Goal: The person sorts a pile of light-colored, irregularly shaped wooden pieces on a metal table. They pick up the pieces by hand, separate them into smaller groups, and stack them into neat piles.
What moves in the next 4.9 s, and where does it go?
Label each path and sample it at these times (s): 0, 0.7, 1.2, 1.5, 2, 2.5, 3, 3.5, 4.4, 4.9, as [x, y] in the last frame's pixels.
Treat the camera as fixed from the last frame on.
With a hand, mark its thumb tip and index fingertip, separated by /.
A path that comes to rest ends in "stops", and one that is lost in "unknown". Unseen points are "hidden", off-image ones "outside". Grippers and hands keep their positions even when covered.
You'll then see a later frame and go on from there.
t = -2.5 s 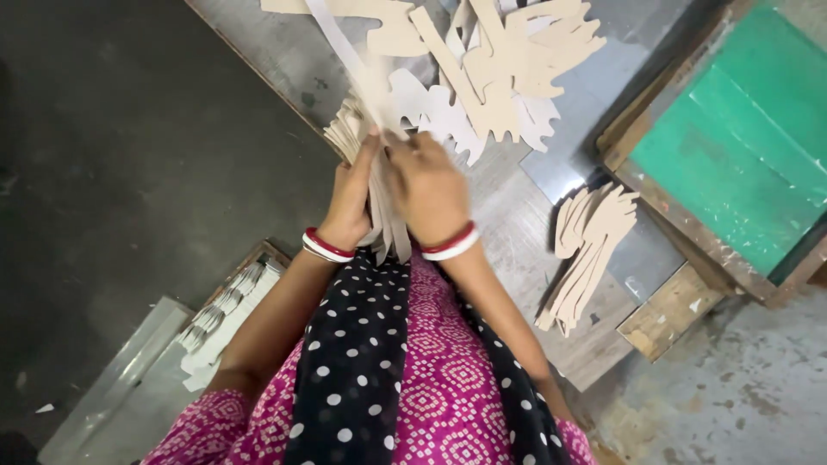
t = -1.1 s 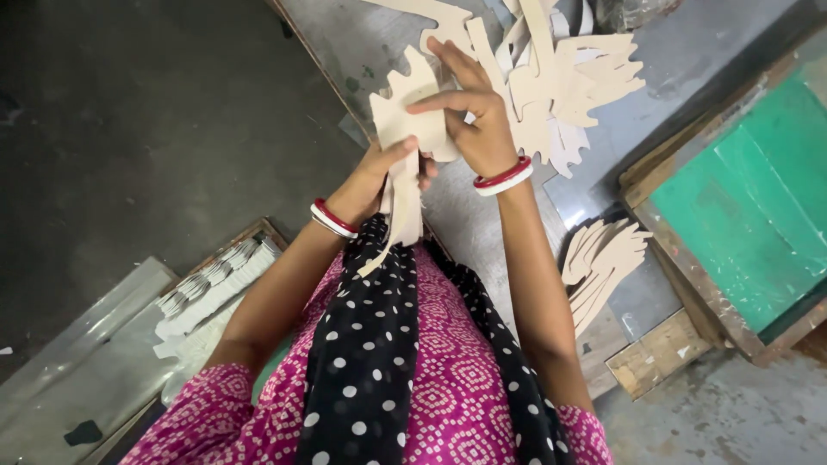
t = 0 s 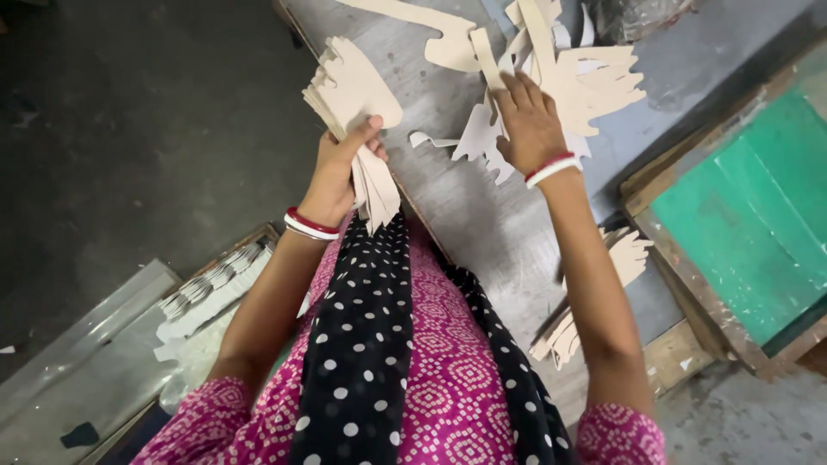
bundle of beige cut-out pieces: [359, 129] [408, 139] [496, 186] [564, 209] [433, 154] [411, 149] [422, 144] [419, 153] [423, 146] [436, 153]
beige notched piece with long tail: [507, 97] [535, 102] [527, 192] [581, 214] hidden hidden hidden hidden hidden hidden
white-backed notched piece with long tail: hidden [487, 169] [490, 245] [490, 245] [490, 245] [488, 186] [629, 271] hidden hidden hidden
beige notched piece with long tail: hidden hidden hidden hidden hidden hidden hidden [547, 7] [532, 136] [528, 138]
left hand: [376, 121]/[373, 124] [435, 141]/[438, 138] [510, 209]/[512, 200] [571, 250]/[562, 243] [439, 131]/[435, 150] [431, 131]/[428, 138] [444, 128]/[439, 134] [423, 137]/[435, 149] [430, 129]/[440, 138] [449, 137]/[457, 147]
right hand: [502, 143]/[494, 102] [523, 142]/[543, 126] [536, 233]/[553, 214] [624, 302]/[608, 292] [502, 231]/[527, 227] [464, 237]/[465, 210] [608, 312]/[618, 302] [540, 45]/[570, 0] [506, 188]/[513, 177] [523, 179]/[524, 176]

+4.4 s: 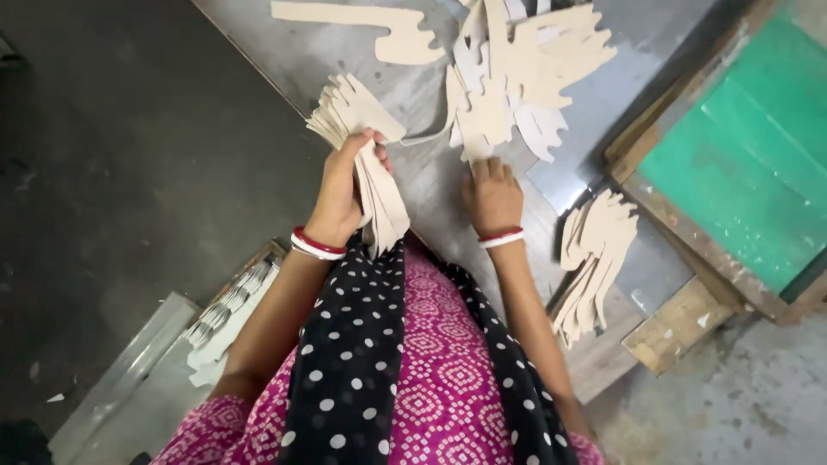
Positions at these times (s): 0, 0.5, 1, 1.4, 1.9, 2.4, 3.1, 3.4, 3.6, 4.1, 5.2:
bundle of beige cut-out pieces: [363, 152] [376, 157] [406, 163] [425, 171] [446, 168] [240, 90] [293, 142] [342, 145] [370, 146] [246, 123] [282, 137]
beige notched piece with long tail: [485, 121] [480, 124] [488, 125] [467, 131] [474, 145] [230, 41] hidden hidden hidden hidden hidden
beige notched piece with curled tail: [452, 90] [452, 90] [452, 90] [452, 90] [452, 90] [452, 90] [444, 97] [446, 71] [377, 108] [220, 86] hidden
beige notched piece with straight tail: [402, 31] [402, 31] [402, 31] [402, 31] [402, 31] [402, 31] [402, 31] [402, 31] [402, 31] [402, 31] [297, 83]
left hand: [365, 134]/[379, 141] [385, 139]/[397, 147] [422, 156]/[431, 156] [449, 155]/[459, 156] [459, 167]/[461, 172] [224, 61]/[241, 65] [287, 120]/[303, 125] [353, 141]/[361, 141] [392, 149]/[406, 142] [243, 104]/[254, 108] [296, 131]/[308, 125]
right hand: [469, 179]/[474, 166] [483, 166]/[484, 162] [481, 154]/[488, 142] [455, 189]/[456, 168] [473, 185]/[480, 160] [648, 306]/[689, 298] [436, 111]/[444, 95] [472, 121]/[473, 103] [395, 167]/[386, 137] [361, 204]/[335, 179] [315, 152]/[290, 140]

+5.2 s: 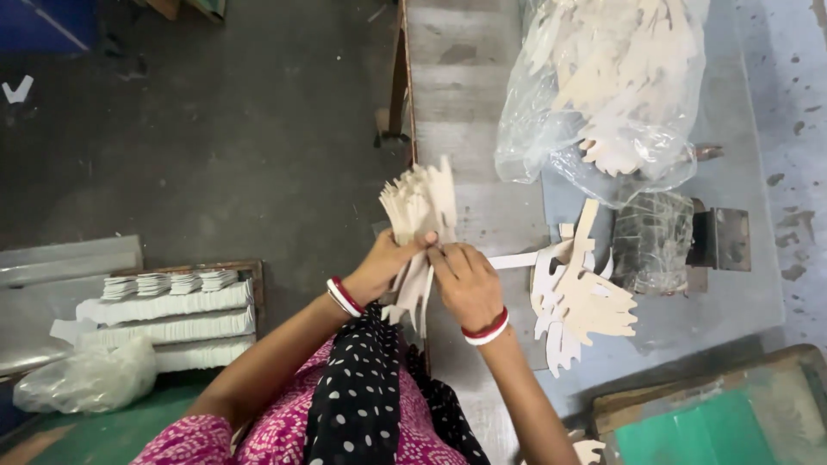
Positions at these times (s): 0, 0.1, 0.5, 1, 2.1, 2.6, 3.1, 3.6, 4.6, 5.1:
bundle of beige cut-out pieces: [413, 232] [415, 233] [423, 237] [447, 187] [472, 206] [475, 209] [476, 207] [494, 219] [495, 226] [513, 220]
beige notched piece with straight tail: [443, 204] [456, 210] [457, 210] [470, 151] hidden hidden hidden hidden hidden hidden
left hand: [430, 239]/[434, 238] [434, 238]/[441, 236] [443, 235]/[449, 234] [477, 196]/[473, 191] [490, 230]/[497, 219] [490, 225]/[500, 217] [490, 230]/[502, 218] [508, 235]/[517, 224] [513, 251]/[521, 237] [521, 271]/[537, 250]
right hand: [439, 267]/[432, 249] [438, 272]/[435, 250] [440, 282]/[447, 248] [452, 289]/[469, 262] [462, 267]/[477, 255] [455, 269]/[479, 256] [477, 276]/[499, 259] [463, 276]/[476, 259] [460, 281]/[514, 249] [471, 282]/[494, 256]

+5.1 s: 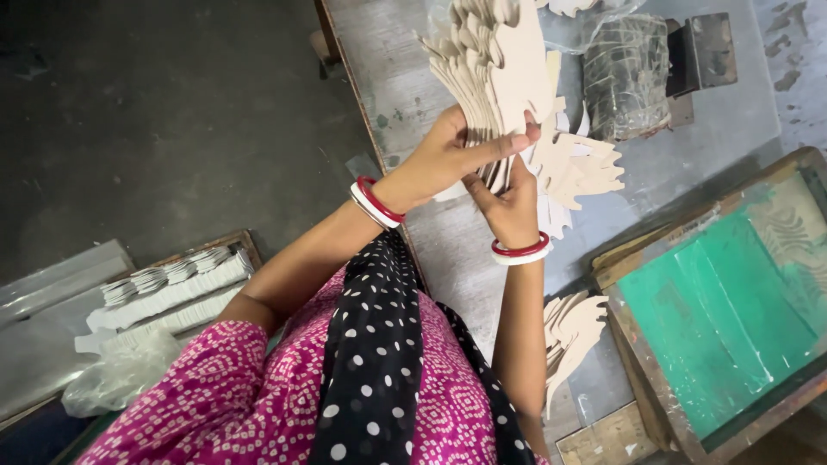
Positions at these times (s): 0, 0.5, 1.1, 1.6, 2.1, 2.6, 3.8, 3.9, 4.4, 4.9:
bundle of beige cut-out pieces: [495, 93] [478, 103] [439, 138] [413, 111] [405, 97] [404, 95] [395, 86] [394, 86] [411, 103] [422, 89]
left hand: [516, 144]/[528, 118] [508, 136]/[509, 115] [459, 133]/[481, 142] [444, 105]/[450, 114] [443, 87]/[444, 98] [439, 67]/[441, 82] [426, 62]/[429, 78] [425, 63]/[428, 78] [445, 99]/[445, 109] [463, 119]/[462, 110]
right hand: [464, 178]/[481, 143] [469, 187]/[471, 149] [451, 202]/[453, 176] [442, 194]/[442, 169] [442, 190]/[455, 143] [442, 186]/[458, 135] [444, 181]/[461, 132] [433, 186]/[458, 136] [418, 199]/[446, 129] [418, 188]/[458, 111]

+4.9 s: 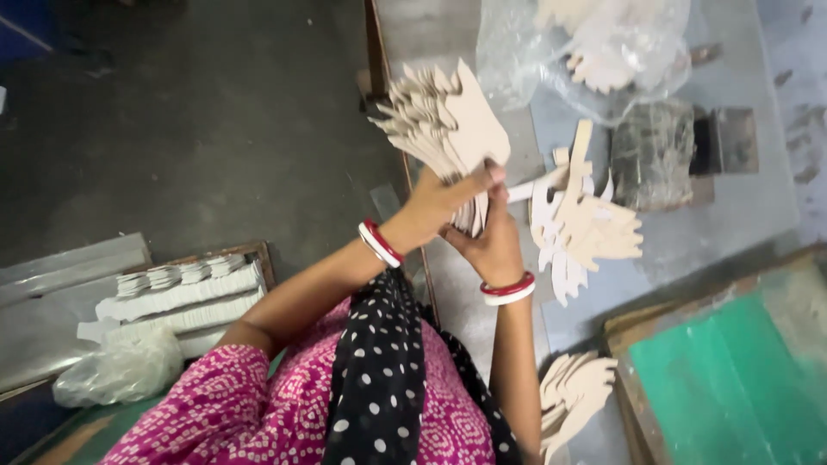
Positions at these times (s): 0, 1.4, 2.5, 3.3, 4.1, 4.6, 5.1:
bundle of beige cut-out pieces: [455, 142] [401, 110] [391, 118] [388, 106] [406, 96] [412, 112] [426, 130]
left hand: [490, 175]/[490, 166] [436, 121]/[440, 118] [425, 119]/[428, 122] [415, 79]/[415, 88] [436, 112]/[437, 106] [443, 119]/[443, 118] [462, 148]/[462, 146]
right hand: [438, 230]/[486, 165] [433, 205]/[447, 177] [425, 201]/[442, 170] [470, 210]/[465, 162] [425, 201]/[438, 164] [422, 210]/[438, 205] [411, 219]/[450, 148]

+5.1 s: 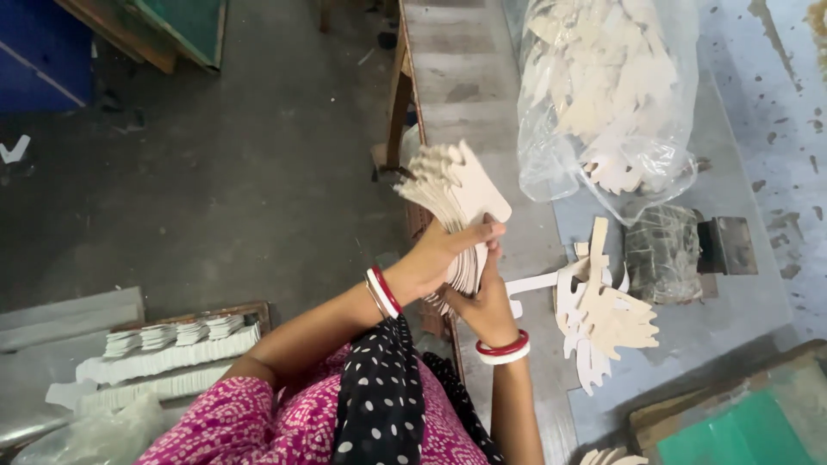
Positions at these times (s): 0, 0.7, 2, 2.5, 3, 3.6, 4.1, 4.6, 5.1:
bundle of beige cut-out pieces: [459, 213] [444, 219] [469, 266] [464, 275] [471, 262] [446, 264] [447, 256] [480, 287] [480, 292]
white-backed notched piece with long tail: [514, 292] [514, 292] [565, 298] [549, 256] [545, 253] hidden hidden hidden hidden
beige notched piece with long tail: hidden hidden hidden hidden [622, 318] [626, 287] [590, 322] [580, 322] [594, 324]
left hand: [495, 231]/[492, 229] [471, 224]/[464, 231] [494, 274]/[495, 273] [482, 260]/[497, 271] [490, 264]/[490, 268] [468, 266]/[466, 269] [465, 257]/[465, 262] [504, 293]/[502, 298] [506, 301]/[503, 304]
right hand: [440, 292]/[478, 229] [424, 303]/[425, 288] [570, 289]/[575, 288] [497, 315]/[500, 289] [495, 371]/[491, 355] [624, 283]/[627, 273] [590, 356]/[598, 342] [557, 345]/[568, 352] [570, 335]/[581, 338]

